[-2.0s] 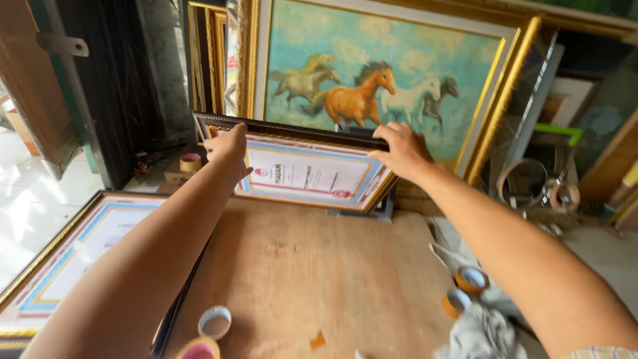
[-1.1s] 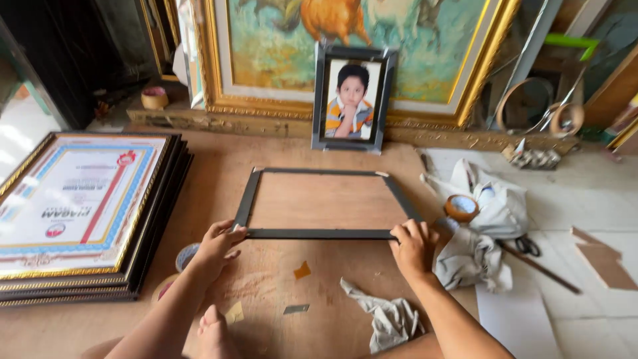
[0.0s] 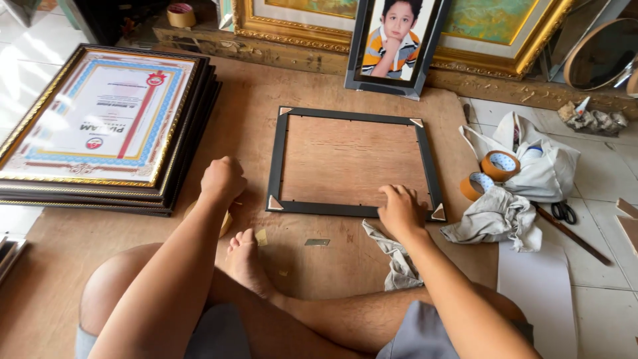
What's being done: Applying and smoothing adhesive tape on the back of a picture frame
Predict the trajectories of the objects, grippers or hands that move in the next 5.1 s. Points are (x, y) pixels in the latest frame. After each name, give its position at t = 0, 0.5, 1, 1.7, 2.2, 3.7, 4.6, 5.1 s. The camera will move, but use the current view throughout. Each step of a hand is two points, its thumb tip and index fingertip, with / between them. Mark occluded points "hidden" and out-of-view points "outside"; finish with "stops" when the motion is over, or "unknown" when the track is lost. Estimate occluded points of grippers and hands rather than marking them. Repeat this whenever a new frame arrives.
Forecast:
brown adhesive tape roll: hidden hidden (287, 189) (310, 186) (243, 184) (251, 190) stops
left hand: (242, 181)/(241, 173) (247, 178)/(247, 182) (304, 173)/(304, 177) (305, 194)/(304, 177) (242, 196)/(242, 170) (274, 186)/(262, 174) stops
right hand: (386, 208)/(380, 193) (272, 206)/(274, 185) (299, 194)/(300, 179) (343, 169)/(343, 171) (445, 171)/(445, 174) (435, 198)/(438, 198) (435, 201)/(438, 200) (434, 203)/(444, 198)

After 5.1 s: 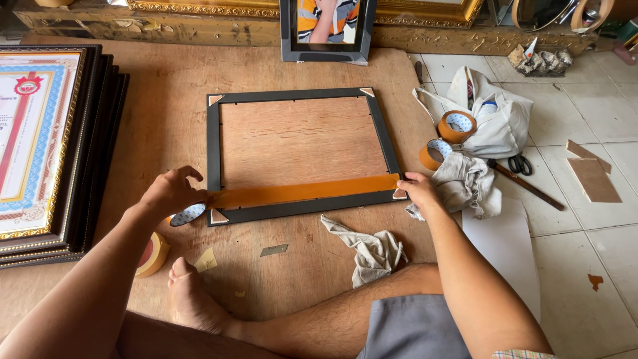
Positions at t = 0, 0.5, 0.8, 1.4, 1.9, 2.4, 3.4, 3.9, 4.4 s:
left hand: (211, 196)/(199, 182) (210, 197)/(198, 182) (201, 188)/(190, 174) (210, 196)/(198, 185) (210, 198)/(203, 186) (210, 194)/(204, 188) (204, 189)/(205, 180) (203, 185)/(203, 177) (210, 194)/(203, 181)

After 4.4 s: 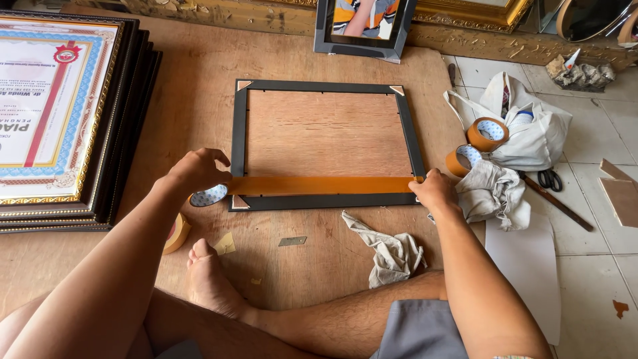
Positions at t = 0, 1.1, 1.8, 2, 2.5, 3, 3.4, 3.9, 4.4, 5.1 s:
brown adhesive tape roll: (208, 192) (214, 197) (216, 198) (217, 198) (218, 199) (216, 199) (216, 200) (219, 201) stops
small grey wiping rag: (394, 253) (394, 253) (394, 232) (376, 245) (398, 234) (395, 233) (395, 234) (394, 233) (321, 218) (405, 218)
left hand: (232, 180)/(227, 167) (235, 183)/(231, 172) (236, 184)/(233, 172) (237, 184)/(232, 171) (239, 184)/(237, 173) (241, 190)/(238, 176) (240, 188)/(237, 178) (243, 190)/(239, 178) (244, 191)/(238, 177) (250, 191)/(241, 178)
right hand: (412, 183)/(427, 180) (407, 182)/(421, 167) (414, 194)/(418, 182) (366, 197)/(362, 192) (408, 208)/(411, 187) (398, 207)/(409, 179) (399, 211)/(418, 185) (402, 215)/(408, 181) (274, 217)/(260, 186) (355, 209)/(342, 185)

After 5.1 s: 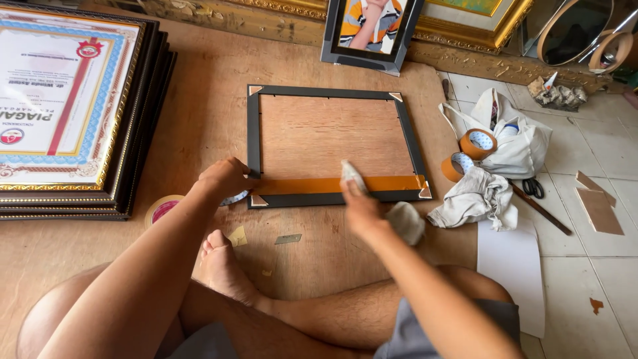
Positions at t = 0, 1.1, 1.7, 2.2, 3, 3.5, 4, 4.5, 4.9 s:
brown adhesive tape roll: (234, 195) (239, 198) (240, 196) (253, 188) (240, 194) (241, 198) stops
small grey wiping rag: (402, 219) (391, 217) (334, 200) (335, 201) (337, 200) (335, 200) (322, 198) (321, 202) (320, 204)
left hand: (262, 187)/(252, 175) (267, 190)/(260, 178) (266, 186)/(260, 167) (272, 171)/(281, 155) (258, 178)/(258, 165) (258, 182)/(254, 176) (257, 184)/(257, 178) (253, 184)/(257, 179) (251, 182)/(255, 181)
right hand: (356, 210)/(344, 187) (367, 209)/(360, 195) (294, 207)/(271, 195) (295, 205)/(270, 189) (291, 210)/(271, 191) (294, 219)/(266, 197) (261, 197)/(260, 184) (265, 199)/(253, 197) (273, 211)/(252, 204)

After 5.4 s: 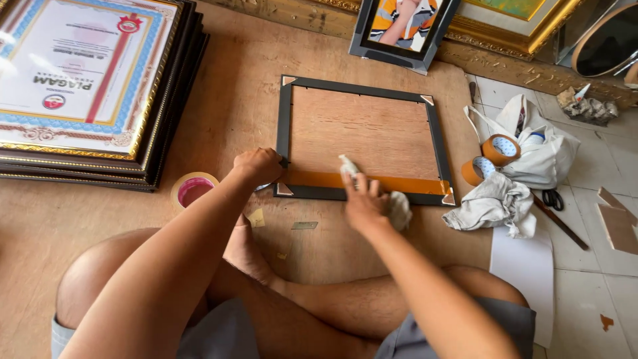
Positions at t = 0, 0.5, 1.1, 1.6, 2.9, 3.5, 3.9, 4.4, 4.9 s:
small grey wiping rag: (395, 208) (404, 211) (411, 236) (400, 237) (370, 219) (349, 218) (345, 221) (344, 236) (339, 248)
left hand: (275, 166)/(276, 163) (277, 169)/(277, 165) (280, 163)/(277, 166) (282, 168)/(279, 172) (316, 185)/(318, 180) (302, 227)/(306, 218) (324, 202)/(320, 202) (335, 203)/(322, 207) (318, 192)/(324, 181)
right hand: (358, 201)/(347, 176) (365, 209)/(363, 179) (404, 212)/(419, 181) (378, 216)/(372, 183) (320, 223)/(322, 204) (348, 201)/(358, 191) (335, 190)/(332, 197) (337, 213)/(331, 204) (324, 230)/(321, 227)

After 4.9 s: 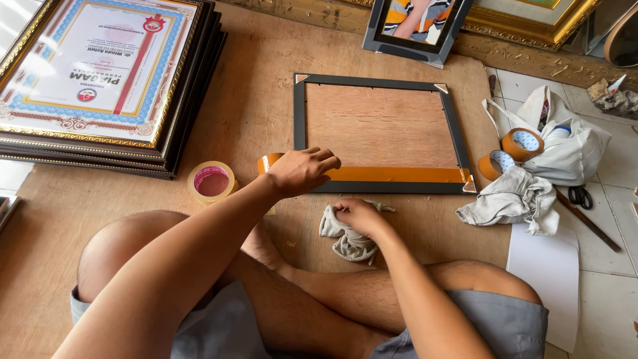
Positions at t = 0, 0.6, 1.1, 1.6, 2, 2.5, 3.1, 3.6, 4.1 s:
small grey wiping rag: (348, 236) (348, 235) (349, 235) (344, 234) (351, 237) (354, 231) (370, 225) stops
small cutter blade: hidden hidden hidden hidden hidden (328, 195) (324, 177) (302, 171) (294, 162)
left hand: (327, 178)/(332, 167) (326, 188)/(336, 179) (324, 183)/(334, 169) (322, 195)/(328, 188) (326, 191)/(327, 187) (330, 207)/(336, 201) (326, 169)/(321, 167) (302, 157)/(298, 149) (293, 155)/(295, 161)
right hand: (333, 218)/(331, 215) (329, 212)/(332, 213) (327, 214)/(330, 213) (325, 208)/(336, 208) (334, 214)/(332, 213) (347, 209)/(337, 197) (322, 184)/(323, 188) (302, 174)/(306, 175) (296, 165)/(296, 172)

